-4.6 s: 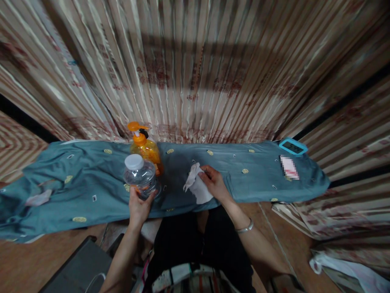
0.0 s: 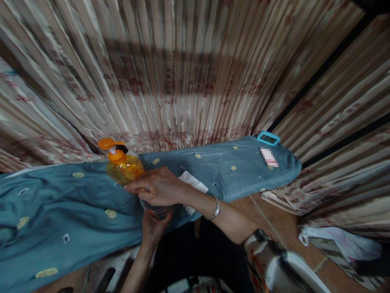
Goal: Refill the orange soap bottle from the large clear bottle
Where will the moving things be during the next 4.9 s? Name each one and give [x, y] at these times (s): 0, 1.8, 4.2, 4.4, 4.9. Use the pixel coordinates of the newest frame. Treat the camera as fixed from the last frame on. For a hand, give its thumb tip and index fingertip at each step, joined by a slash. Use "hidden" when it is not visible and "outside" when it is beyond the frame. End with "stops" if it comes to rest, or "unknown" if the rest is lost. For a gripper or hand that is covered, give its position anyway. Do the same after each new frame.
large clear plastic bottle: [157, 205] [157, 204] [160, 200] stops
white bottle cap: [141, 189] [148, 185] [153, 188] [154, 185] [156, 183]
right hand: [135, 189]/[125, 189] [145, 197]/[150, 185] [155, 194]/[146, 188] [153, 196]/[147, 182] [155, 189]/[145, 179]

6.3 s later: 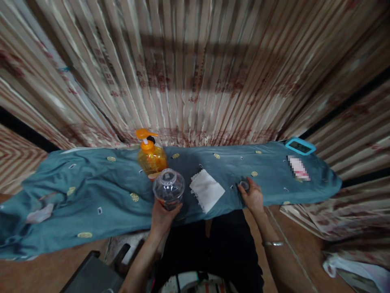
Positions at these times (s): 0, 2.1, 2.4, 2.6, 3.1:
orange soap bottle: [153, 160] [211, 182] [208, 182] [208, 177] [208, 179]
orange pump head with tube: [145, 138] [223, 159] [220, 161] [218, 157] [222, 159]
left hand: [181, 202]/[169, 195] [207, 220]/[189, 194] [217, 197]/[189, 168] unknown
right hand: [239, 184]/[245, 178] [211, 173]/[211, 163] [203, 172]/[207, 164] [203, 169]/[204, 162] [205, 171]/[211, 158]

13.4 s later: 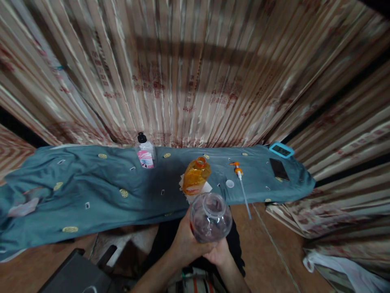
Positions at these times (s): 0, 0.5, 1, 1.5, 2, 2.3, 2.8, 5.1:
large clear plastic bottle: [211, 218] [218, 214] [225, 203] [220, 200] [227, 200] [228, 203] [230, 204] [229, 208]
left hand: [217, 243]/[210, 218] [201, 223]/[190, 186] [203, 189]/[186, 160] [203, 185]/[195, 171] [202, 187]/[196, 172] [204, 188]/[196, 172] [203, 188]/[195, 172] [200, 184]/[192, 171]
right hand: [214, 221]/[198, 222] [222, 218]/[207, 218] [234, 211]/[214, 208] [234, 208]/[219, 207] [243, 211]/[229, 208] [245, 214]/[231, 212] [250, 219]/[234, 214] [256, 235]/[243, 221]

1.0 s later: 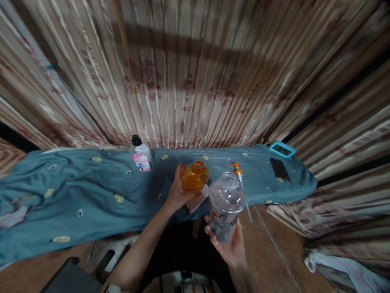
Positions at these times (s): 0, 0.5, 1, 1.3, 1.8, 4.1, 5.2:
large clear plastic bottle: [225, 208] [220, 205] [227, 205] [229, 208] [230, 209] [229, 213] [235, 209]
left hand: [202, 193]/[184, 163] [202, 189]/[193, 173] [201, 191]/[194, 174] [203, 191]/[195, 175] [202, 191]/[194, 175] [199, 188]/[191, 174] [199, 187]/[189, 175]
right hand: [235, 217]/[213, 213] [235, 215]/[219, 211] [244, 218]/[230, 213] [246, 222]/[232, 217] [252, 227]/[235, 220] [258, 244]/[244, 228] [267, 236]/[249, 221]

